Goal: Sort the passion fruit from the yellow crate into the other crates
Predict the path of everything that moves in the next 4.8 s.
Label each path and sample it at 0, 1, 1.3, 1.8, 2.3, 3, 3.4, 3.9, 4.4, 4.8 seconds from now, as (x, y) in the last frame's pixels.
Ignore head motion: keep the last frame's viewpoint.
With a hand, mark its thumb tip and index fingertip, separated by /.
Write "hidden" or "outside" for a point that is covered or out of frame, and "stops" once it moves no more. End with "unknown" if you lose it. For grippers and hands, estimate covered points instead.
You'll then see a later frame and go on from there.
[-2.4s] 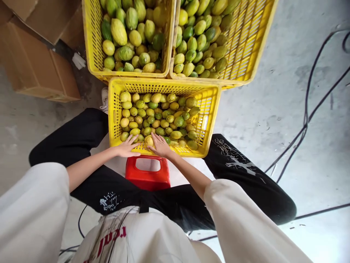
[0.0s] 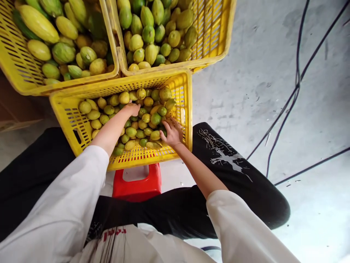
large bumpy yellow fruit: hidden hidden hidden hidden hidden (134, 129) (114, 143) (83, 200) (102, 186) (103, 178)
round dark green fruit: hidden hidden hidden hidden hidden hidden (163, 126) (132, 207) (139, 194) (134, 184)
right hand: (158, 130)/(161, 122) (158, 130)/(160, 129) (158, 129)/(160, 128) (158, 129)/(160, 128) (158, 129)/(160, 128) (159, 128)/(160, 127) (159, 120)/(159, 125) (140, 218)/(123, 190) (139, 212)/(138, 176) (135, 185)/(129, 172)

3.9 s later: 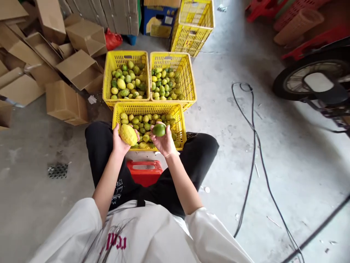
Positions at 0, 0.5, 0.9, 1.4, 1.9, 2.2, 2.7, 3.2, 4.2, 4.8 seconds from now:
large bumpy yellow fruit: (128, 134) (138, 133) (139, 130) (143, 132) (142, 132) (146, 135) (144, 133) (145, 135) (148, 138) (147, 138)
round dark green fruit: (159, 130) (161, 131) (156, 134) (156, 135) (160, 133) (161, 135) (160, 133) (159, 136) stops
left hand: (119, 120)/(132, 126) (132, 120)/(144, 124) (132, 124)/(143, 122) (136, 125)/(145, 124) (136, 126)/(145, 123) (146, 128)/(152, 127) (138, 128)/(147, 123) (142, 128)/(149, 127) (147, 131)/(147, 124) (149, 133)/(147, 124)
right hand: (166, 121)/(156, 123) (162, 131)/(161, 125) (159, 130)/(155, 127) (153, 136)/(156, 129) (164, 130)/(162, 127) (164, 130)/(161, 130) (165, 130)/(163, 128) (155, 136)/(160, 132) (157, 135)/(161, 135) (154, 134)/(158, 131)

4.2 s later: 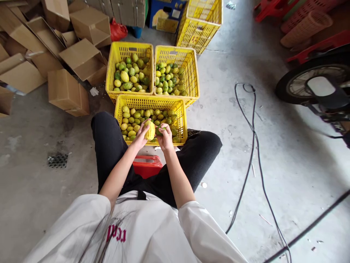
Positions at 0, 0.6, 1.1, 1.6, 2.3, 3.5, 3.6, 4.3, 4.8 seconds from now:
large bumpy yellow fruit: (150, 131) (149, 130) (146, 128) (144, 127) (144, 129) (147, 129) (147, 129) (146, 129) (144, 127)
left hand: (150, 124)/(149, 117) (151, 126)/(149, 117) (143, 120)/(145, 116) (140, 121)/(144, 120) (140, 122)/(144, 121) (143, 121)/(149, 118) (140, 121)/(149, 118) (140, 122)/(150, 118) (135, 121)/(146, 116)
right hand: (159, 128)/(163, 128) (157, 127)/(161, 124) (164, 125)/(167, 124) (162, 124)/(164, 124) (164, 124)/(164, 123) (161, 123)/(161, 126) (164, 121)/(161, 125) (161, 124)/(158, 125) (170, 122)/(160, 119)

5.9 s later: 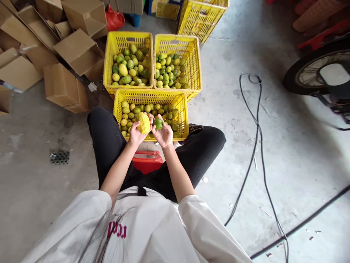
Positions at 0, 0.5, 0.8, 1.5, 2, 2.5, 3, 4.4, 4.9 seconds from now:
left hand: (140, 120)/(144, 111) (141, 117)/(151, 116) (140, 118)/(148, 112) (141, 117)/(150, 116) (138, 116)/(146, 112) (140, 116)/(151, 116) (141, 118)/(149, 113) (152, 121)/(148, 120) (145, 118)/(145, 114)
right hand: (161, 120)/(158, 116) (161, 118)/(158, 120) (163, 120)/(160, 115) (159, 118)/(157, 119) (163, 120)/(159, 118) (158, 121)/(156, 123) (165, 120)/(162, 118) (152, 127)/(157, 124) (158, 120)/(157, 118)

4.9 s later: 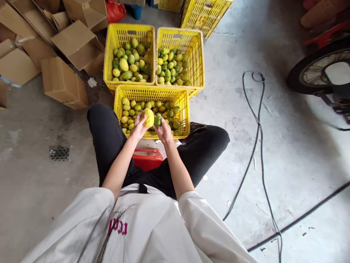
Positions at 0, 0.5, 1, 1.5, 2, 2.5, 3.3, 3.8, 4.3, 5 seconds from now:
large bumpy yellow fruit: (148, 118) (149, 123) (144, 119) (147, 122) (147, 119) (148, 121) (147, 123) (143, 130) (141, 129) (122, 54)
round dark green fruit: (157, 121) (159, 126) (154, 123) (157, 125) (161, 121) (159, 123) (158, 122) (167, 110) (173, 93) (184, 60)
left hand: (147, 115)/(146, 111) (147, 119)/(146, 114) (144, 115)/(146, 115) (147, 116)/(150, 117) (143, 115)/(150, 112) (145, 115)/(152, 114) (147, 118)/(144, 117) (140, 121)/(137, 122) (147, 131)/(142, 127) (137, 118)/(131, 109)
right hand: (159, 118)/(159, 116) (154, 122)/(159, 120) (156, 120)/(157, 118) (156, 120)/(159, 120) (163, 117)/(161, 114) (159, 119)/(160, 117) (157, 118)/(157, 117) (159, 115)/(162, 106) (153, 146)/(149, 142) (150, 137)/(148, 134)

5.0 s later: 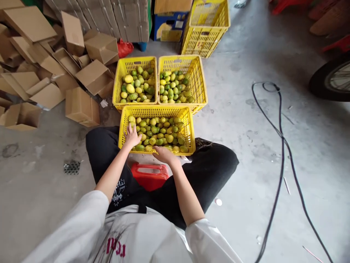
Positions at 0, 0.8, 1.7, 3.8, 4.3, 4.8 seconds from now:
left hand: (141, 136)/(136, 127) (146, 151)/(140, 145) (145, 142)/(140, 138) unknown
right hand: (154, 154)/(152, 151) (157, 148)/(158, 148) (157, 148)/(159, 145) (155, 149)/(156, 153) stops

